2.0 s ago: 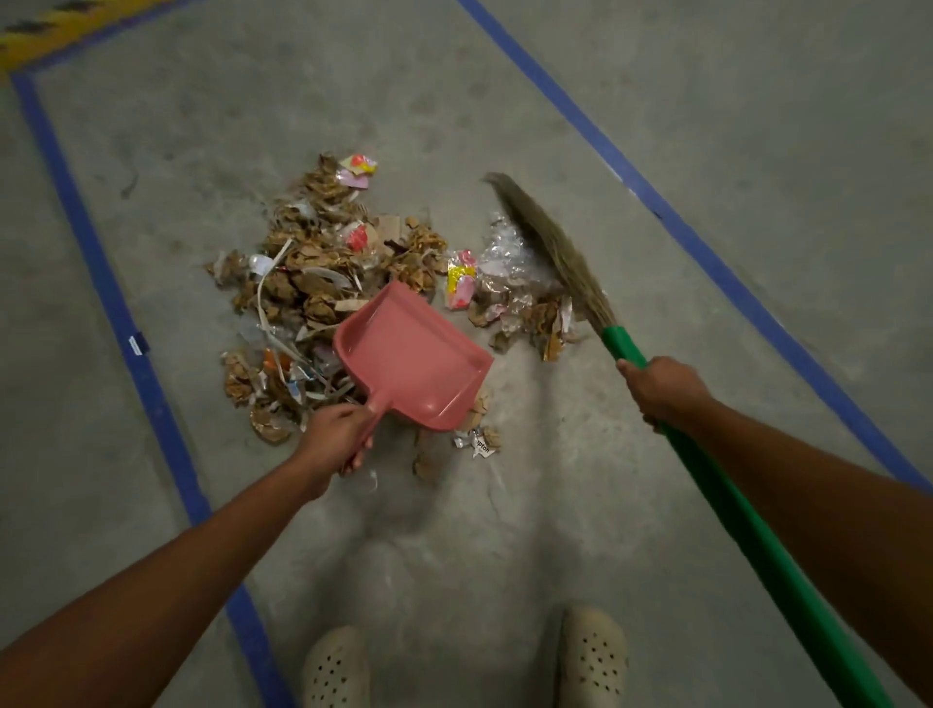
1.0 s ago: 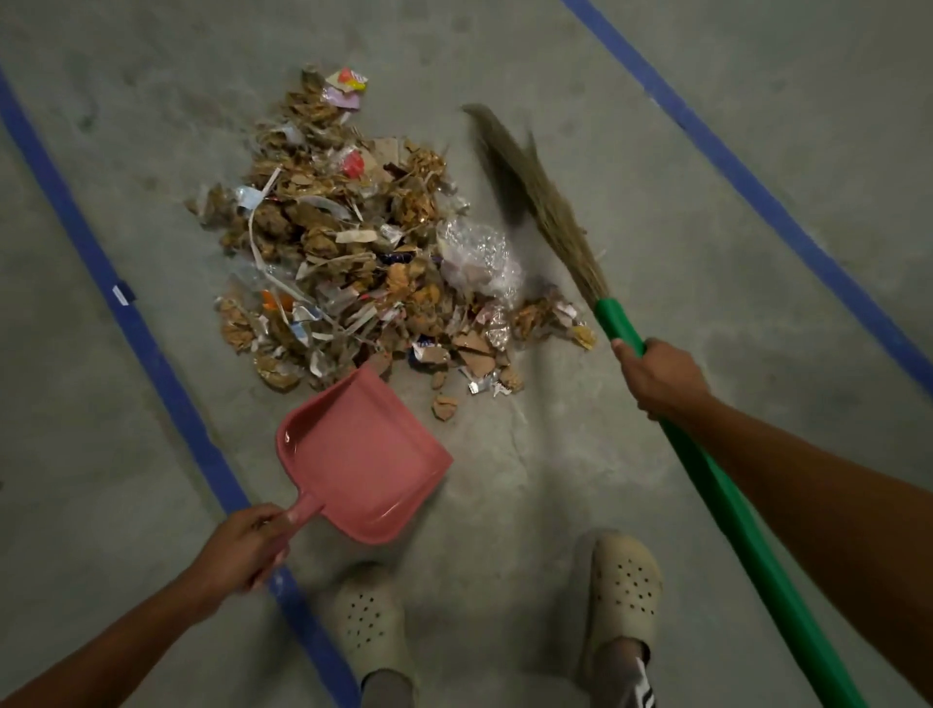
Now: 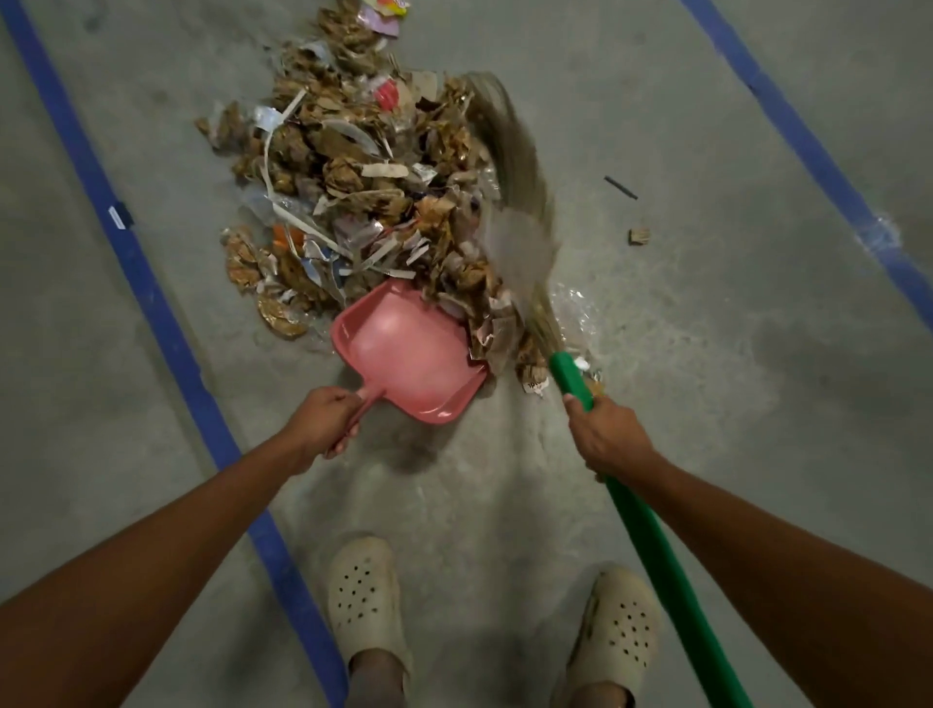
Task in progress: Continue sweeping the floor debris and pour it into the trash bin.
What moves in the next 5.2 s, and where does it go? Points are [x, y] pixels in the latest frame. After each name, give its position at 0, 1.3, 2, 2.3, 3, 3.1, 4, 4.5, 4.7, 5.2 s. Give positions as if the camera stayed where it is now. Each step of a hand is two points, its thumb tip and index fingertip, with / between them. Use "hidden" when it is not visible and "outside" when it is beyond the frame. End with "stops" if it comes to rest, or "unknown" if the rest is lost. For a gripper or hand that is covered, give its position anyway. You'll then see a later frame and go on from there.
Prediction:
pink plastic dustpan: [410, 353] [430, 400] [340, 395] [348, 367] [393, 351] [389, 342] hidden hidden hidden hidden
grass broom with green handle: [563, 365] [575, 475] [587, 378] [494, 360] [543, 408] [572, 411] hidden hidden hidden hidden
bunch of cardboard scraps and bubble wrap: [493, 285] [468, 354] [392, 347] [384, 325] [400, 308] [400, 292] hidden hidden hidden hidden
left hand: [368, 389]/[360, 419] [375, 438]/[363, 468] [295, 469]/[300, 494] [319, 400]/[314, 437] [382, 387]/[371, 444] [376, 382]/[361, 450] unknown
right hand: [567, 395]/[586, 423] [572, 516]/[587, 543] [587, 415]/[602, 449] [498, 388]/[517, 421] [558, 454]/[588, 486] [590, 466]/[624, 503] unknown

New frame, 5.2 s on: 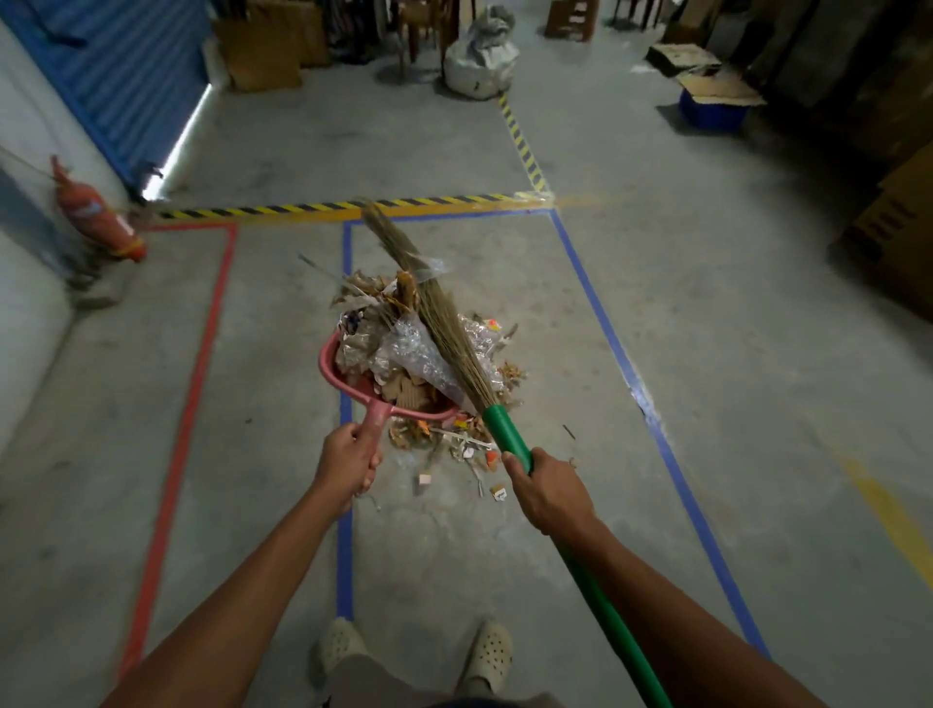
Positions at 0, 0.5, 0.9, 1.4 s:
pink plastic dustpan: [389, 372] [180, 458] outside outside
grass broom with green handle: [497, 418] [347, 464] [99, 618] outside
bunch of cardboard scraps and bubble wrap: [397, 350] [184, 422] outside outside
left hand: [382, 408]/[375, 445] [178, 505]/[187, 552] outside outside
right hand: [502, 451]/[519, 470] [364, 508]/[388, 516] [132, 668]/[182, 659] outside

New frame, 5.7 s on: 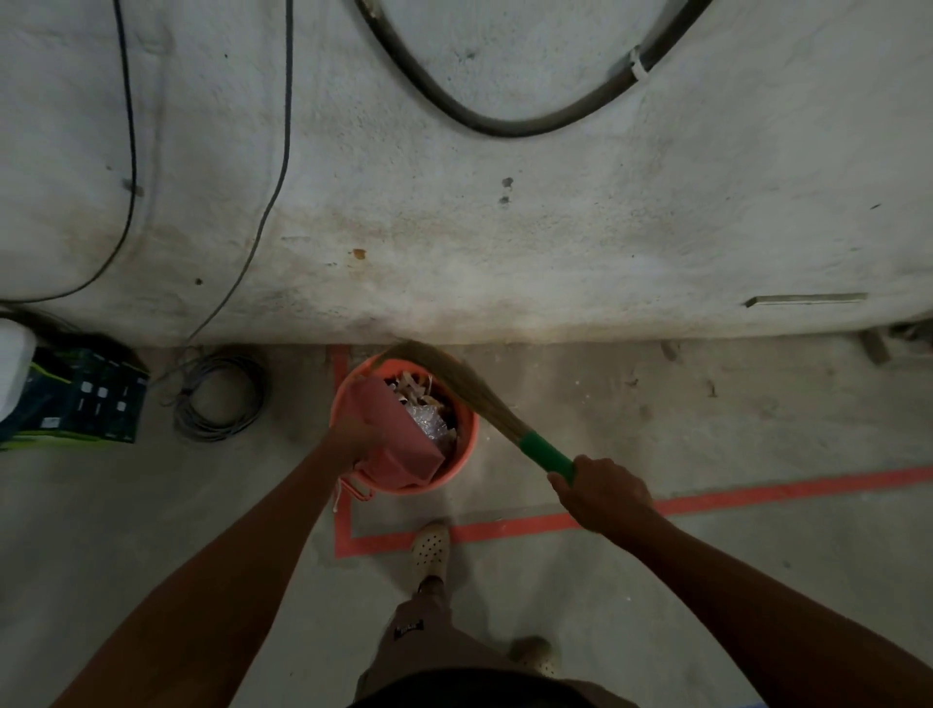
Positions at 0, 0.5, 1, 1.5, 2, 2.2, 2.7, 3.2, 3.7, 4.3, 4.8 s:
pink plastic dustpan: hidden [367, 405] [388, 408] [481, 443] outside outside outside outside outside outside outside
grass broom with green handle: [534, 445] [497, 422] [500, 447] [569, 546] outside outside outside outside outside outside outside
right hand: [550, 468]/[579, 477] [505, 442]/[527, 463] [510, 474]/[531, 494] [572, 599]/[583, 619] outside outside outside outside outside outside outside

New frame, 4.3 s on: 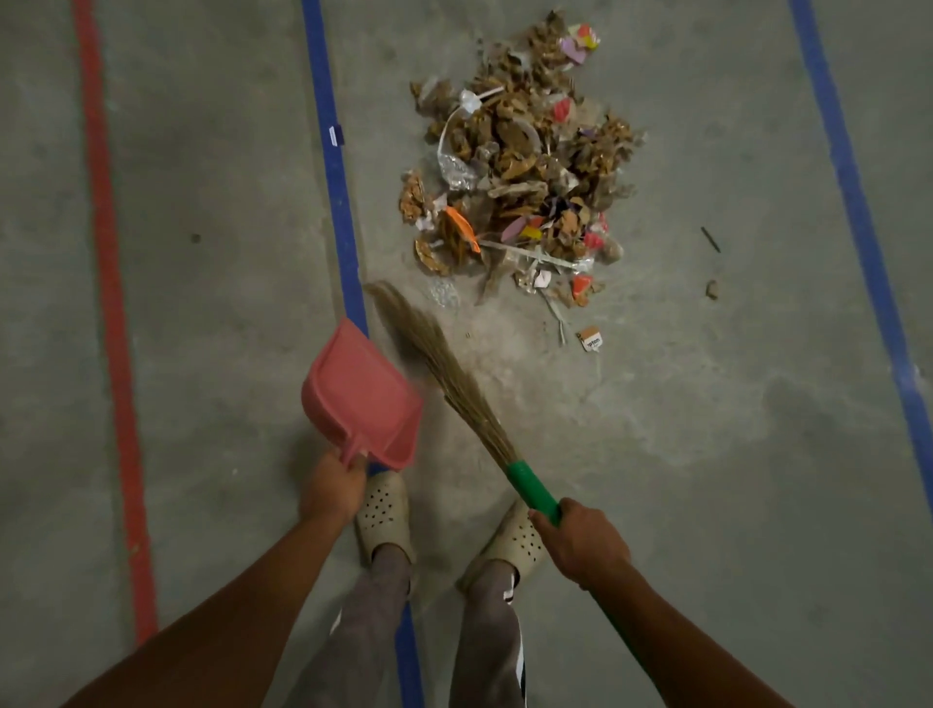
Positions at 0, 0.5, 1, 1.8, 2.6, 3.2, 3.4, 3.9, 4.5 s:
pink plastic dustpan: [363, 397] [392, 348] [423, 328] [448, 293] [448, 245] [472, 217] [456, 243] [452, 262] [498, 272]
grass broom with green handle: [520, 474] [562, 414] [603, 387] [612, 322] [629, 293] [555, 264] [581, 278] [615, 308] [593, 347]
bunch of brown paper scraps and wrappers: hidden hidden hidden [545, 219] [528, 203] [515, 195] [516, 207] [522, 224] [538, 228]
left hand: [362, 450]/[362, 474] [383, 404]/[382, 425] [407, 381]/[397, 410] [405, 305]/[383, 326] [413, 272]/[399, 294] [454, 236]/[434, 258] [432, 268]/[411, 289] [423, 263]/[389, 287] [479, 286]/[450, 318]
right hand: [527, 509]/[550, 522] [572, 443]/[595, 459] [606, 426]/[617, 449] [606, 342]/[607, 365] [617, 319]/[618, 343] [548, 283]/[556, 304] [576, 301]/[585, 319] [608, 326]/[609, 352] [589, 374]/[599, 394]

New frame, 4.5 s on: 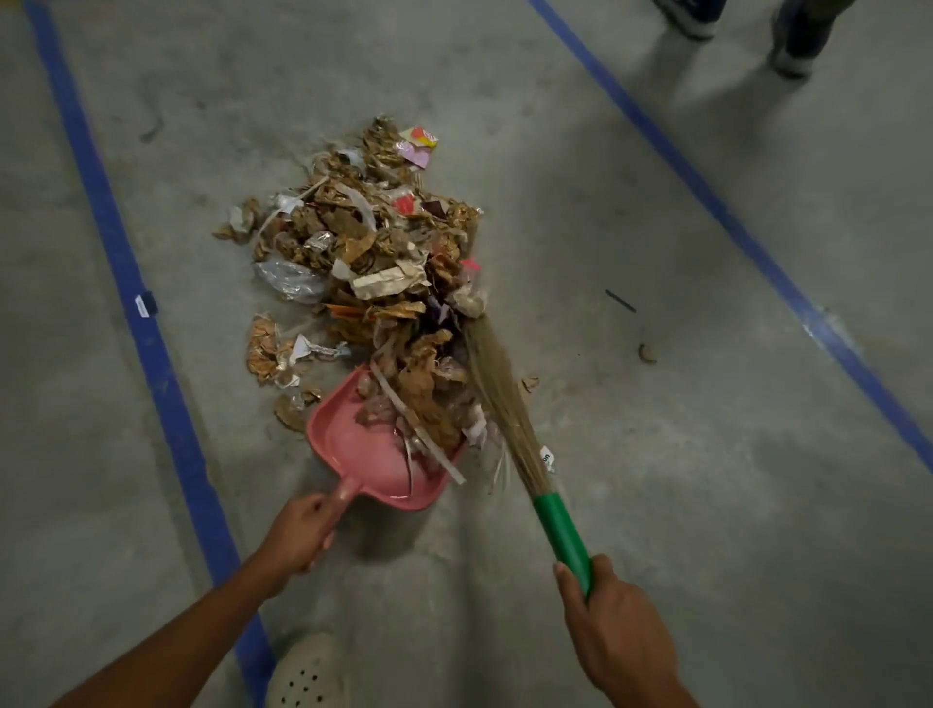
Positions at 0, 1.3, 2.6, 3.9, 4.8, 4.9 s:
pink plastic dustpan: [383, 439] [388, 443] [412, 398] hidden hidden hidden
grass broom with green handle: [550, 507] [623, 520] [629, 594] hidden hidden hidden
bunch of brown paper scraps and wrappers: [415, 372] [410, 399] [408, 340] hidden hidden hidden
left hand: [356, 481]/[334, 527] [344, 494]/[335, 533] [354, 475]/[322, 559] unknown
right hand: [560, 556]/[584, 579] [627, 577]/[658, 607] outside unknown

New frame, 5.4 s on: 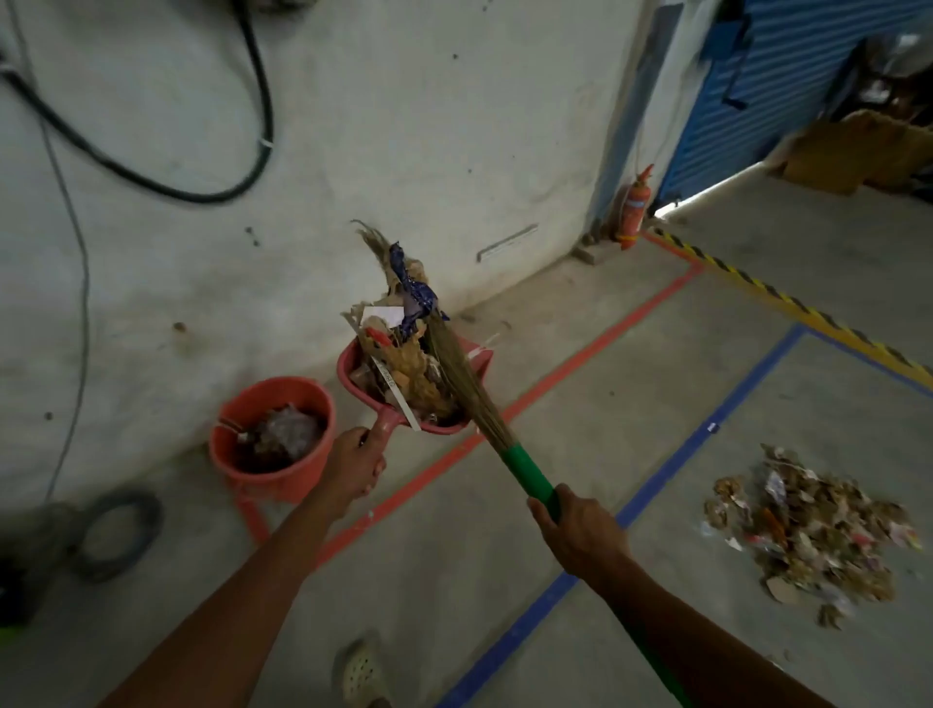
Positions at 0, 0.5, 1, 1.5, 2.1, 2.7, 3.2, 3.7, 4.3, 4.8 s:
pink plastic dustpan: [413, 380] [224, 386] [161, 389] [198, 371] [240, 400] [237, 400] [234, 400] [231, 388] [146, 421] [49, 479]
grass broom with green handle: [516, 457] [340, 437] [283, 428] [294, 400] [322, 410] [326, 410] [322, 391] [315, 380] [272, 404] [186, 472]
bunch of brown paper scraps and wrappers: [402, 355] [273, 372] [234, 390] [240, 405] [274, 442] [289, 461] [295, 449] stops
left hand: [394, 410]/[379, 449] [197, 422]/[215, 451] [143, 424]/[143, 448] [177, 402]/[170, 429] [228, 423]/[221, 437] unknown
right hand: [529, 497]/[552, 508] [352, 469]/[378, 477] [295, 455]/[317, 461] [305, 416]/[325, 423] [329, 418]/[348, 420] [332, 414]/[349, 419] [329, 396]/[347, 402] [320, 389]/[341, 395] [272, 421]/[286, 436] [178, 491]/[190, 514]

